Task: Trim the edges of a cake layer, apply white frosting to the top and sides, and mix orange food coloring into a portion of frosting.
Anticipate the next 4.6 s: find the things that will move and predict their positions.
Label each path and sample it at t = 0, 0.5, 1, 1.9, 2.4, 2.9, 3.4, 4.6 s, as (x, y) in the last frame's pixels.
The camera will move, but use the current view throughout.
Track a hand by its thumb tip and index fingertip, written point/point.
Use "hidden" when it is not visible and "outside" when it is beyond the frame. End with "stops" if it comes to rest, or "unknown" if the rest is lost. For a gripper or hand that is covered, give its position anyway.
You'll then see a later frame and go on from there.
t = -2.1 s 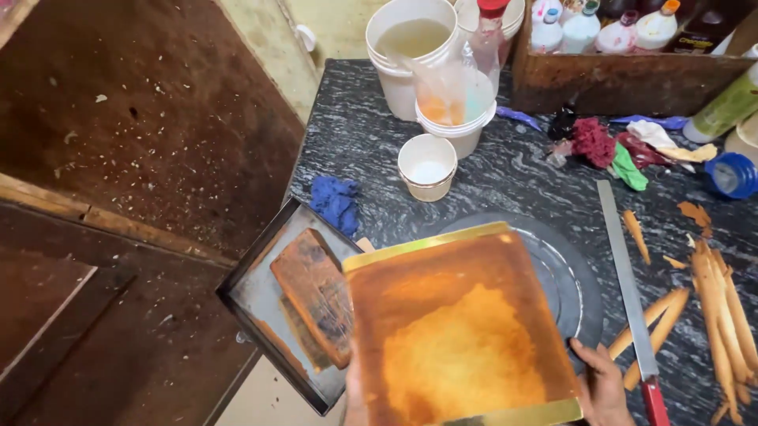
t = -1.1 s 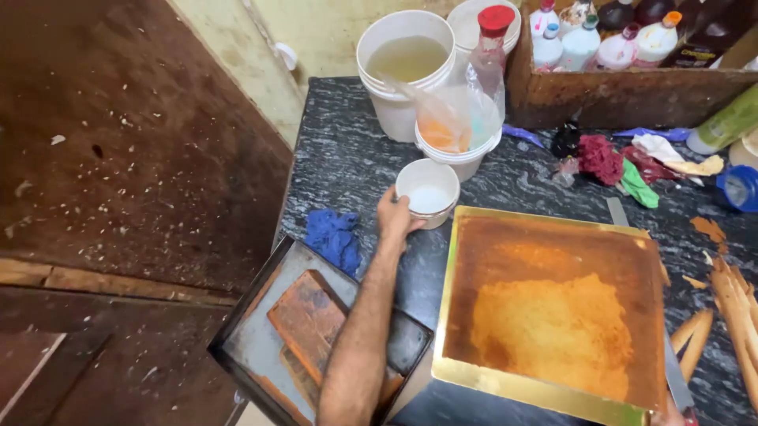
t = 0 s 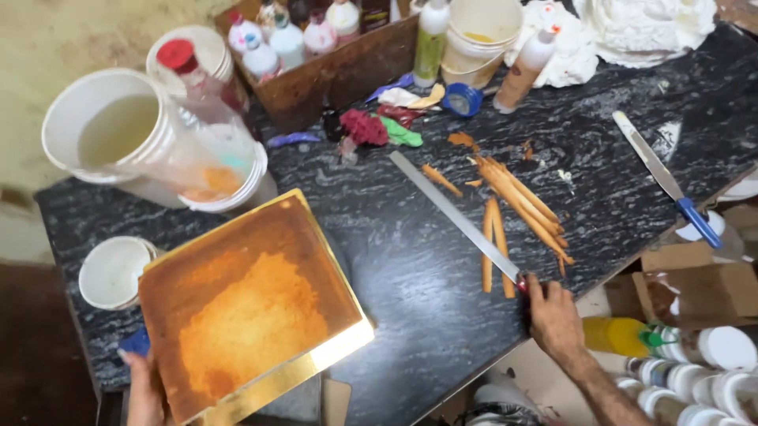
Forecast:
square sponge cake on gold board: (252, 310) (272, 296) stops
long red-handled knife: (464, 227) (577, 211) (656, 188) (605, 238) (556, 169) (481, 237) hidden hidden
pile of cake trimmings: (515, 219) (515, 219) (504, 208) (464, 253) (473, 260) (448, 251) (484, 243) (500, 387)
left hand: (130, 351)/(170, 330) (301, 399)/(309, 376) (532, 191)/(488, 187) (464, 274)/(445, 251) (488, 283)/(469, 273) outside outside outside
right hand: (526, 301)/(525, 271) (602, 302)/(590, 294) (661, 272)/(657, 247) (606, 257)/(594, 246) (579, 196)/(569, 186) (537, 220)/(528, 217) unknown

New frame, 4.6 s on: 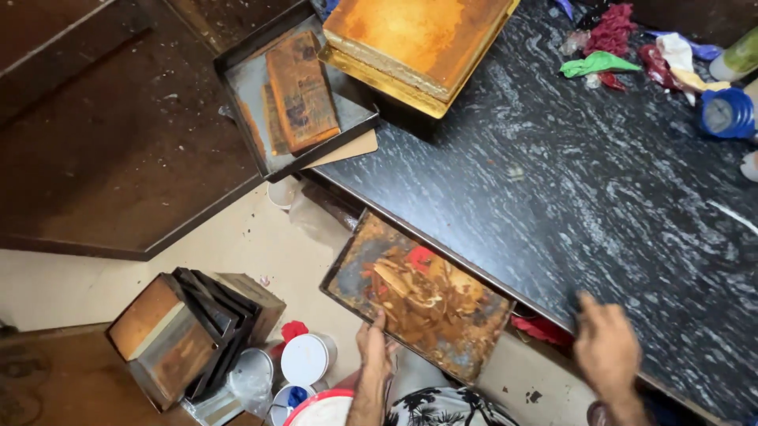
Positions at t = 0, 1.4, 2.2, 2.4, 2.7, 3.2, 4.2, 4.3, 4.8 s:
long red-handled knife: hidden (562, 243) (573, 96) stops
dark red cloth: (611, 30) (611, 30) (655, 1) (508, 185) (494, 240) (487, 215) (457, 194) (464, 197) (481, 200)
left hand: (382, 312)/(385, 310) (337, 215)/(343, 213) (426, 245)/(435, 242) (465, 184)/(487, 187) (481, 196)/(500, 198) (492, 206)/(483, 181) (467, 199)/(454, 187) (476, 199)/(460, 186) (501, 209)/(480, 189)
right hand: (578, 315)/(575, 295) (581, 305)/(574, 282) (664, 27)/(665, 13) (539, 149)/(538, 138) (507, 197)/(522, 173) (719, 401)/outside outside outside outside

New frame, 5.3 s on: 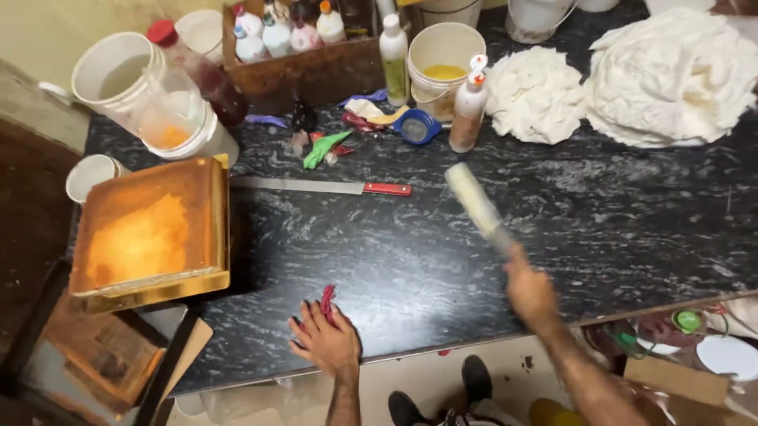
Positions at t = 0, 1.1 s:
dark red cloth: (328, 308) (402, 288)
blue-handled icing spatula: (488, 222) (635, 266)
left hand: (332, 313)/(310, 307) (409, 295)/(403, 275)
right hand: (512, 269)/(519, 252) (595, 323)/(582, 301)

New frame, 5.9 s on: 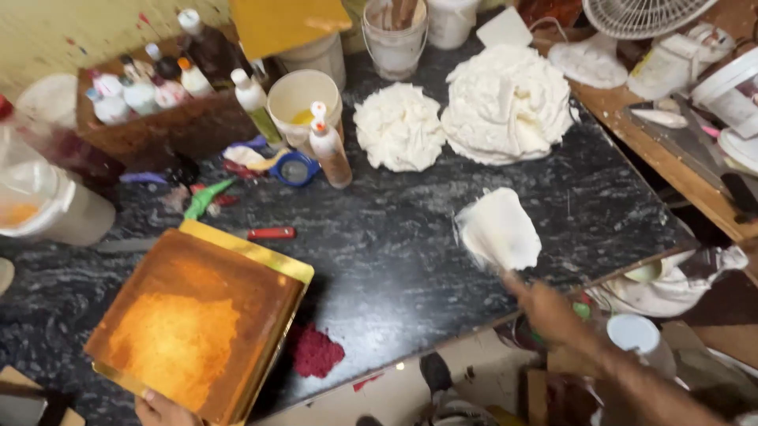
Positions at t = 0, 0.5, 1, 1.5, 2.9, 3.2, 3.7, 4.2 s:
square sponge cake on gold board: (199, 325) (196, 324) (194, 323) (202, 324) (201, 320) (207, 318) (217, 318) (180, 346)
blue-handled icing spatula: (495, 263) (558, 187) (544, 268) (525, 248) (552, 258) (518, 345) (291, 285) (229, 341)
portion of white frosting: (500, 228) (498, 234) (496, 230) (491, 228) (501, 250) (488, 282) (268, 263) (217, 294)
right hand: (538, 300)/(521, 274) (570, 223)/(568, 197) (576, 306)/(563, 274) (542, 275)/(542, 254) (585, 300)/(573, 273) (535, 363)/(528, 344) (348, 334)/(340, 300) (265, 365)/(253, 336)

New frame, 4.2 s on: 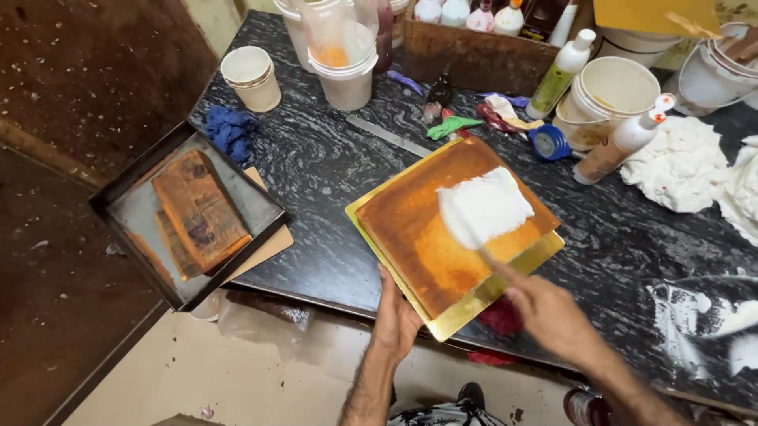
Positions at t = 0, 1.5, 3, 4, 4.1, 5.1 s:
blue-handled icing spatula: (483, 251) (582, 200) (507, 298) (524, 277) (511, 324) (588, 276)
portion of white frosting: (483, 207) (474, 217) (475, 210) (460, 210) (460, 205) (461, 213)
left hand: (380, 269)/(415, 257) (384, 272)/(393, 252) (419, 307)/(415, 280) (400, 288)/(415, 261) (400, 288)/(425, 262) (416, 326)/(419, 295)
right hand: (514, 290)/(505, 260) (600, 251)/(592, 223) (553, 342)/(530, 305) (539, 341)/(542, 308) (541, 373)/(537, 338) (594, 321)/(574, 283)

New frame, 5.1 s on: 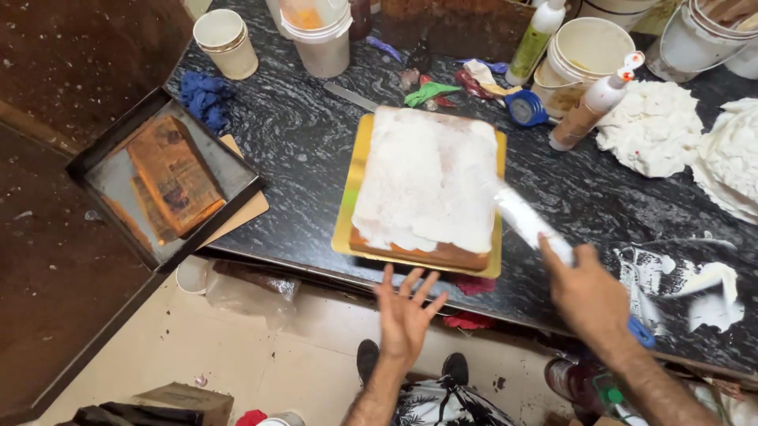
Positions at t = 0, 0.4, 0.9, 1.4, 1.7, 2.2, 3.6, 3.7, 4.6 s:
blue-handled icing spatula: (542, 237) (494, 227) (540, 198) (566, 259) (536, 174) (461, 267) (513, 280) (548, 229) (515, 160)
left hand: (374, 285)/(383, 259) (329, 249)/(355, 228) (351, 243)/(370, 230) (377, 274)/(382, 250) (308, 259)/(345, 231) (332, 247)/(357, 226) (351, 249)/(360, 229) (353, 247)/(361, 227) (305, 264)/(345, 239)
right hand: (546, 279)/(529, 244) (501, 283)/(504, 253) (559, 255)/(556, 224) (582, 313)/(562, 276) (560, 228)/(560, 195) (471, 299)/(447, 255) (526, 326)/(519, 291) (553, 289)/(550, 259) (544, 215)/(544, 185)

